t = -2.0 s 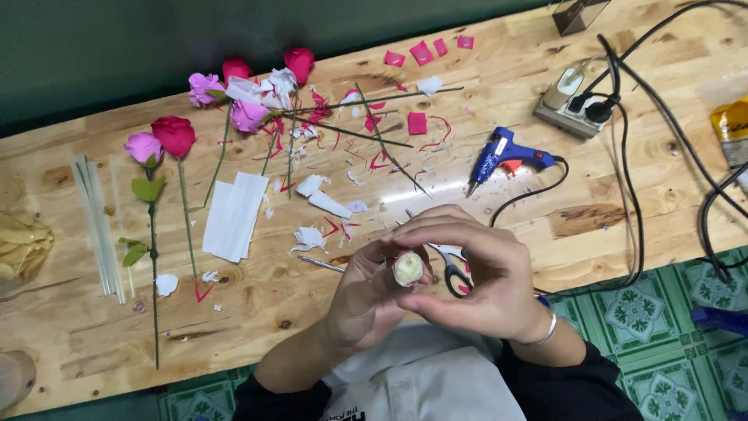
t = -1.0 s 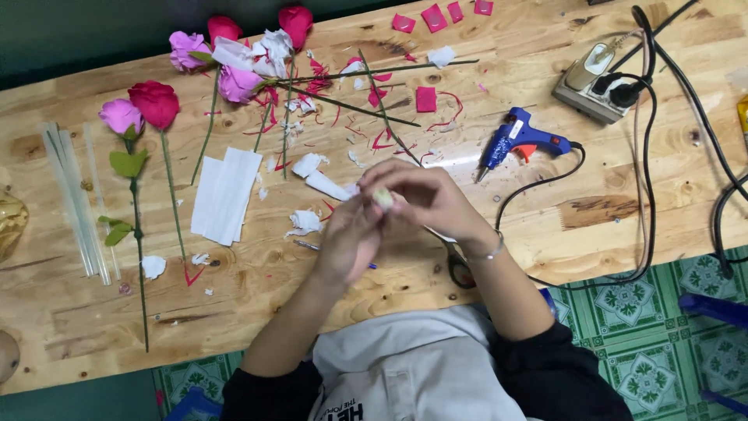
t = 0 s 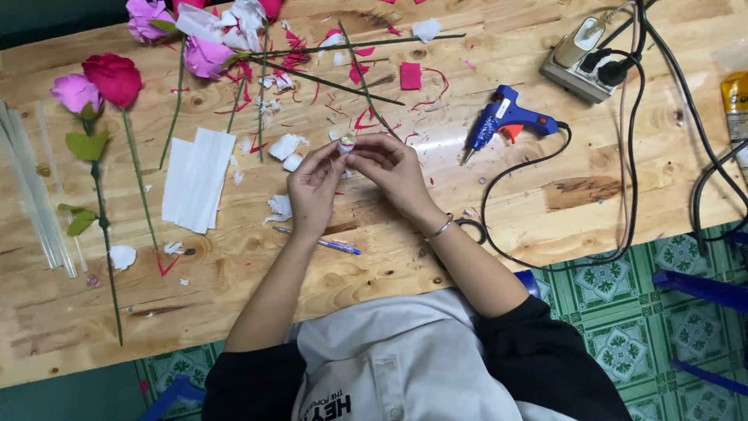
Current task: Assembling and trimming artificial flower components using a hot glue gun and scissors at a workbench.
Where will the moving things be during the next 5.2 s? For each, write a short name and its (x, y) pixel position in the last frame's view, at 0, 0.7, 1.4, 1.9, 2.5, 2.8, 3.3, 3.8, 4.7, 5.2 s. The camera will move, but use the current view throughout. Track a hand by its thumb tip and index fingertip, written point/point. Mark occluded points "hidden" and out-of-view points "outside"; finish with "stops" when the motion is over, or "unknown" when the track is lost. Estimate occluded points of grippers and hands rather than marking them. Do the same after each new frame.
white and pink paper flower bud: (347, 143) (333, 137) (306, 137) (306, 138) (311, 145) (311, 143) (305, 142) (304, 141) (292, 147) (328, 241)
left hand: (346, 161)/(338, 141) (340, 152)/(329, 137) (309, 147)/(302, 135) (308, 152)/(301, 138) (308, 155)/(292, 134) (321, 154)/(309, 135) (314, 148)/(303, 132) (311, 149)/(300, 135) (282, 149)/(295, 144) (327, 257)/(330, 227)
right hand: (346, 159)/(352, 137) (341, 168)/(341, 140) (359, 150)/(352, 138) (361, 150)/(353, 139) (360, 147)/(353, 137) (362, 145)/(356, 137) (324, 149)/(329, 127) (322, 138)/(322, 130) (333, 114)/(334, 112) (432, 186)/(420, 194)

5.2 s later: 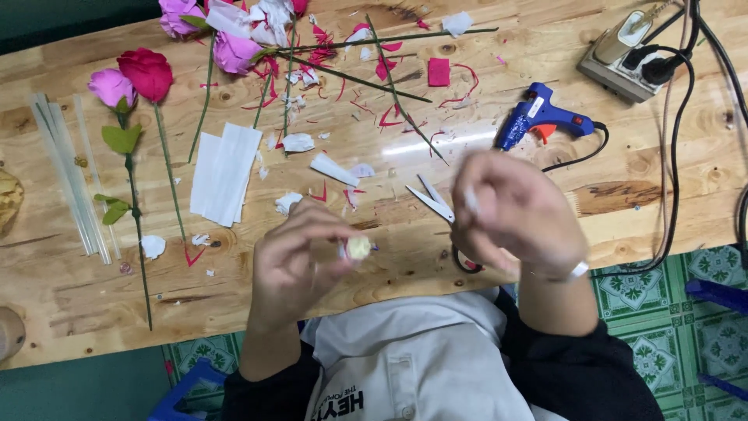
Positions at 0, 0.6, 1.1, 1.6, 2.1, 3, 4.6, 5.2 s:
white and pink paper flower bud: (355, 248) (379, 282) (395, 288) (398, 293) (401, 297) (403, 297) (388, 298) (228, 222)
left hand: (354, 264)/(357, 233) (381, 292)/(381, 269) (397, 297)/(394, 274) (392, 295)/(397, 280) (395, 304)/(399, 284) (399, 306)/(402, 285) (388, 306)/(391, 282) (235, 234)/(222, 207)
right hand: (467, 199)/(453, 205) (428, 244)/(423, 222) (426, 293)/(436, 268) (442, 276)/(433, 264) (433, 296)/(431, 284) (428, 285)/(426, 276) unknown

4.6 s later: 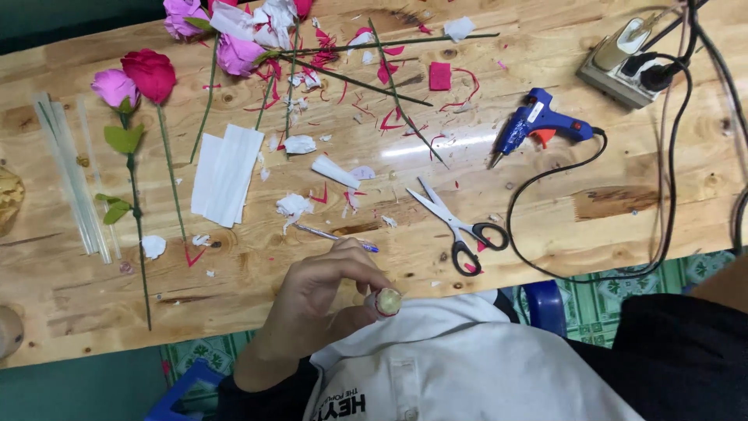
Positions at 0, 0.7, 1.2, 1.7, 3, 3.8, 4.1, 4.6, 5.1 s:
white and pink paper flower bud: (385, 303) (227, 228) (280, 272) (365, 340) (350, 335) (376, 332) (374, 328) (377, 338) (392, 341)
black-handled scissors: (458, 227) (458, 227) (458, 227) (460, 234) (529, 235) (508, 290) (509, 281) (523, 274) (506, 308)
left hand: (385, 311)/(388, 287) (234, 240)/(221, 213) unknown

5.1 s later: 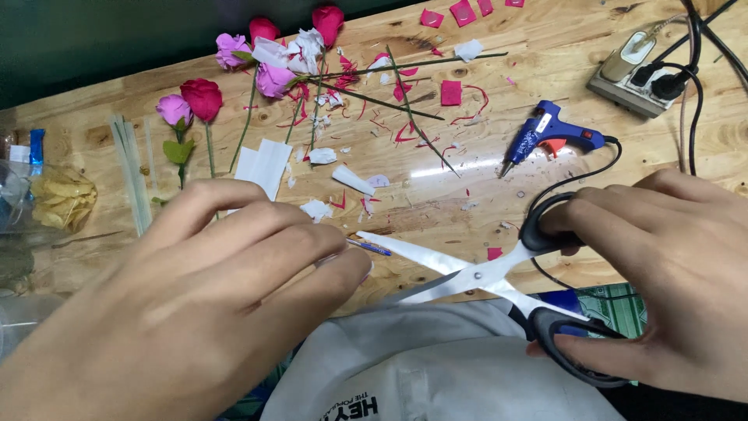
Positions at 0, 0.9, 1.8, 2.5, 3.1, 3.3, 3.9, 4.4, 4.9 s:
white and pink paper flower bud: (360, 264) (348, 257) (344, 283) (358, 303) (334, 199) (325, 193) (302, 215) (269, 207) (258, 168)
black-handled scissors: (491, 278) (473, 265) (453, 246) (421, 256) (429, 246) (425, 244) (411, 242) stops
bare green wire stem: (413, 120) (413, 120) (413, 120) (413, 120) (413, 120) (413, 120) (413, 120) (406, 105) (410, 111)
left hand: (320, 278)/(353, 265) (338, 276)/(364, 267) (324, 312)/(346, 259) (360, 325)/(367, 291) (308, 222)/(333, 193) (305, 215)/(329, 182) (279, 244)/(310, 202) (260, 221)/(272, 200) (263, 184)/(259, 154)
right hand: (541, 343)/(546, 234) (540, 292)/(529, 226) (469, 262)/(484, 254) (429, 282)/(445, 270) (442, 271)/(439, 244) (439, 273)/(439, 246) (442, 259)/(444, 233) (398, 102)/(402, 102) (429, 129)/(438, 133)

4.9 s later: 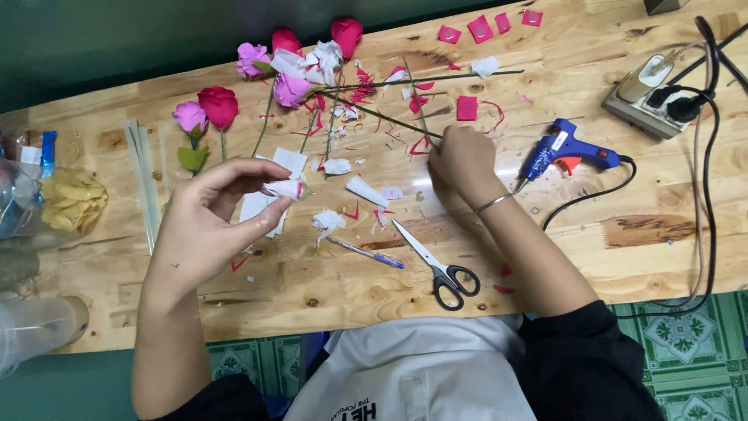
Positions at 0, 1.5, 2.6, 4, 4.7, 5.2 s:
white and pink paper flower bud: (285, 189) (370, 289) (392, 282) (392, 264) stops
left hand: (290, 205)/(286, 176) (367, 306)/(362, 255) (391, 292)/(376, 272) (384, 274)/(375, 280) stops
right hand: (442, 147)/(451, 151) (522, 262)/(521, 252) (456, 294)/(447, 265) (476, 313)/(458, 300) (485, 301)/(469, 284) (493, 306)/(471, 288)

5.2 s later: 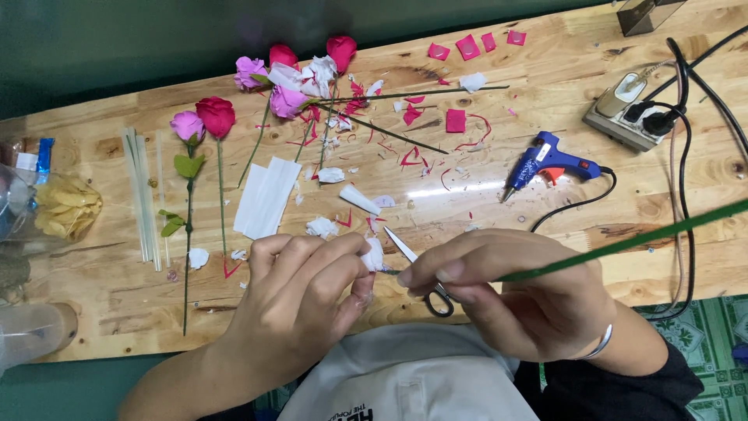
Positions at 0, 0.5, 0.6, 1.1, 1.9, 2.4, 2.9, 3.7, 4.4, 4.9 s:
white and pink paper flower bud: (373, 254) (373, 257) (373, 256) (371, 257) (379, 261) (379, 257) (334, 242) (294, 254) (359, 254) (385, 238)
bare green wire stem: (584, 257) (589, 278) (594, 282) (475, 347) (480, 360) (467, 377) (643, 237) (411, 155) (385, 171) (385, 171)
left hand: (367, 267)/(358, 268) (364, 275)/(359, 281) (364, 276)/(359, 282) (368, 272)/(361, 299) (374, 288)/(361, 317) (372, 289)/(353, 320) (342, 255)/(319, 230) (282, 271)/(275, 247) (341, 257)/(350, 238) (380, 245)/(388, 220)
right hand: (463, 292)/(443, 275) (472, 305)/(453, 287) (478, 306)/(459, 289) (498, 371)/(446, 332) (492, 390)/(455, 346) (460, 397)/(438, 364) (674, 252)/(688, 257) (425, 170)/(422, 189) (385, 201)/(371, 154) (375, 266)/(375, 228)

